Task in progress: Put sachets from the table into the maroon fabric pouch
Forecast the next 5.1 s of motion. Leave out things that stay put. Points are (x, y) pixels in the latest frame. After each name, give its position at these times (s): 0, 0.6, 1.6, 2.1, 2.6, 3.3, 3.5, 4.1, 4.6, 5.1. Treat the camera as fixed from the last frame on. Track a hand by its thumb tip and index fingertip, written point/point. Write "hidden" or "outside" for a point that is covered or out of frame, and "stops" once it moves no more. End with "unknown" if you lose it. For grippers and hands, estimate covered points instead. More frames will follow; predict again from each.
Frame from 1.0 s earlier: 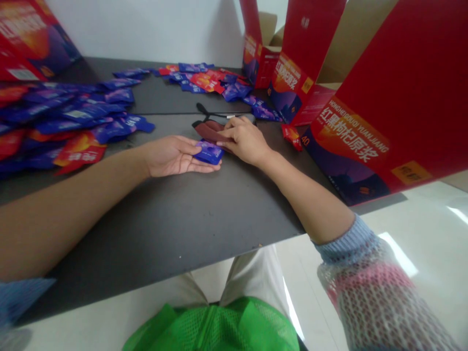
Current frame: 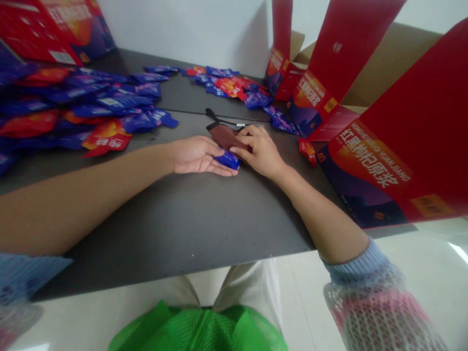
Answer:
maroon fabric pouch: (227, 137) (245, 125) (242, 134) (228, 136) (244, 137) (226, 140) (229, 138) (224, 138) (244, 132) (224, 139)
right hand: (229, 148)/(228, 143) (240, 132)/(238, 133) (238, 146)/(238, 142) (227, 141)/(228, 150) (241, 147)/(246, 147) (225, 153)/(226, 152) (230, 153)/(228, 146) (226, 150)/(224, 146) (243, 140)/(247, 145) (223, 153)/(225, 151)

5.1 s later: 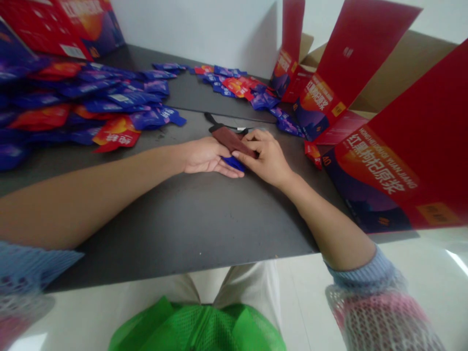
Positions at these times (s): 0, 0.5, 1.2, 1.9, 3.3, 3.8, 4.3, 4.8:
maroon fabric pouch: (233, 139) (244, 136) (238, 139) (238, 139) (248, 145) (267, 125) (262, 119) (234, 144)
blue sachet: (234, 162) (235, 157) (234, 161) (234, 160) (236, 160) (234, 148) (237, 151) (220, 155)
left hand: (237, 159)/(248, 152) (235, 155)/(242, 156) (235, 157)/(244, 158) (234, 157)/(242, 159) (234, 159)/(245, 159) (239, 162)/(238, 153) (214, 146)/(219, 150) (220, 168)/(225, 169)
right hand: (232, 154)/(232, 152) (243, 149)/(244, 147) (239, 150)/(238, 149) (241, 155)/(237, 149) (253, 157)/(243, 158) (267, 129)/(263, 131) (267, 138)/(259, 135) (232, 162)/(228, 150)

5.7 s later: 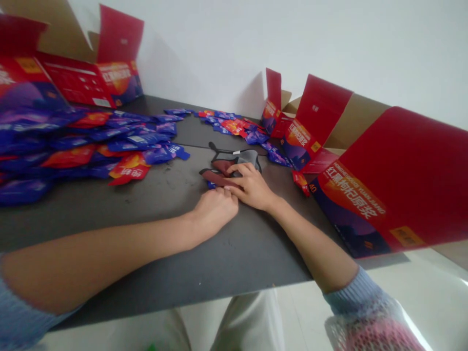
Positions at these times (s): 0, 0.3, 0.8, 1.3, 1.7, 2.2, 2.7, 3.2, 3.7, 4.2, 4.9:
maroon fabric pouch: (228, 170) (240, 170) (231, 171) (244, 165) (240, 160) (234, 173) (255, 167) (251, 172) (248, 168) (260, 150) (244, 164)
blue sachet: (213, 185) (221, 179) (219, 180) (225, 180) (226, 179) (217, 180) (229, 168) (229, 158) (228, 157) (244, 160) (244, 160)
left hand: (224, 199)/(229, 194) (225, 197)/(227, 199) (224, 196)/(227, 194) (224, 196)/(226, 197) (224, 197)/(226, 196) (223, 195)/(227, 194) (219, 184)/(210, 168) (214, 171)/(211, 164) (214, 165)/(211, 148) (221, 174)/(224, 158) (223, 175)/(221, 169)
right hand: (225, 188)/(220, 181) (239, 181)/(237, 180) (235, 182)/(231, 180) (240, 179)/(238, 167) (241, 171)/(237, 164) (238, 187)/(229, 181) (253, 176)/(254, 177) (246, 185)/(250, 183) (242, 180)/(244, 178) (261, 156)/(257, 159) (236, 179)/(233, 169)

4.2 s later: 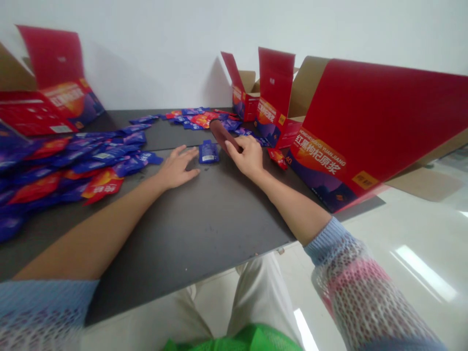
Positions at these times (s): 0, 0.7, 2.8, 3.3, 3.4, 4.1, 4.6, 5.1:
maroon fabric pouch: (225, 137) (217, 154) (227, 160) (227, 163) (227, 167) (219, 165) (206, 155) (210, 165)
red sachet: hidden hidden (203, 119) (203, 119) (203, 119) (208, 123) (178, 168) (183, 186)
left hand: (197, 170)/(198, 154) (200, 170)/(199, 165) (80, 155)/(49, 157) unknown
right hand: (226, 142)/(226, 146) (212, 171)/(207, 162) (224, 169)/(223, 168) (219, 179)/(218, 169) (213, 183)/(214, 174) (204, 187)/(208, 175) (216, 157)/(217, 166) (199, 180)/(196, 172)

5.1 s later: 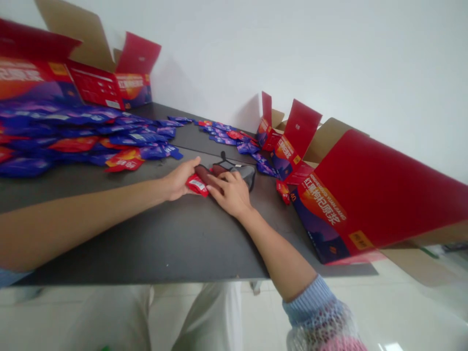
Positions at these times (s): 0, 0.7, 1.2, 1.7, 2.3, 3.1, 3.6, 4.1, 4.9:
maroon fabric pouch: (223, 175) (210, 182) (241, 180) (203, 183) (233, 172) (201, 186) (224, 176) (237, 178) (215, 190)
red sachet: (197, 185) (198, 170) (192, 176) (191, 164) (195, 173) (197, 158) (187, 181) (190, 178) (188, 183)
left hand: (201, 160)/(214, 172) (200, 170)/(210, 177) (197, 152)/(215, 171) (194, 151)/(214, 176) (192, 148)/(216, 172) (190, 148)/(214, 170) (201, 153)/(221, 168) (193, 145)/(215, 170) (207, 159)/(221, 174)
right hand: (209, 185)/(209, 177) (205, 204)/(189, 201) (232, 188)/(225, 183) (190, 206)/(185, 198) (216, 180)/(215, 174) (180, 218)/(186, 172) (200, 186)/(200, 166) (229, 171)/(231, 161) (202, 184)/(202, 170)

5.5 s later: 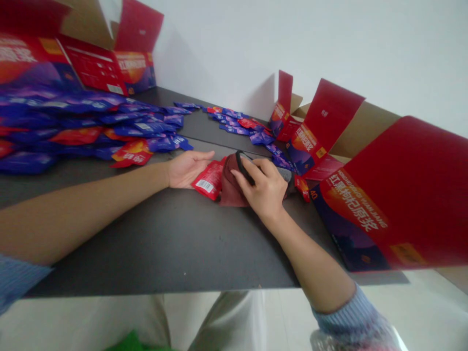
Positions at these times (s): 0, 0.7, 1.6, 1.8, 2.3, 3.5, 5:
maroon fabric pouch: (247, 178) (238, 184) (231, 189) (235, 185) (256, 182) (266, 176) (250, 181)
red sachet: (210, 179) (210, 180) (222, 166) (222, 165) (222, 179) (223, 170) (224, 169)
left hand: (217, 154)/(234, 169) (222, 177)/(232, 166) (209, 196)/(231, 178) (209, 196)/(232, 174) (214, 194)/(230, 179) (221, 175)/(231, 167) (222, 166)/(233, 157)
right hand: (236, 171)/(237, 158) (232, 175)/(229, 165) (220, 184)/(215, 168) (225, 177)/(217, 163) (250, 168)/(245, 164) (248, 168)/(245, 164) (256, 165)/(252, 163)

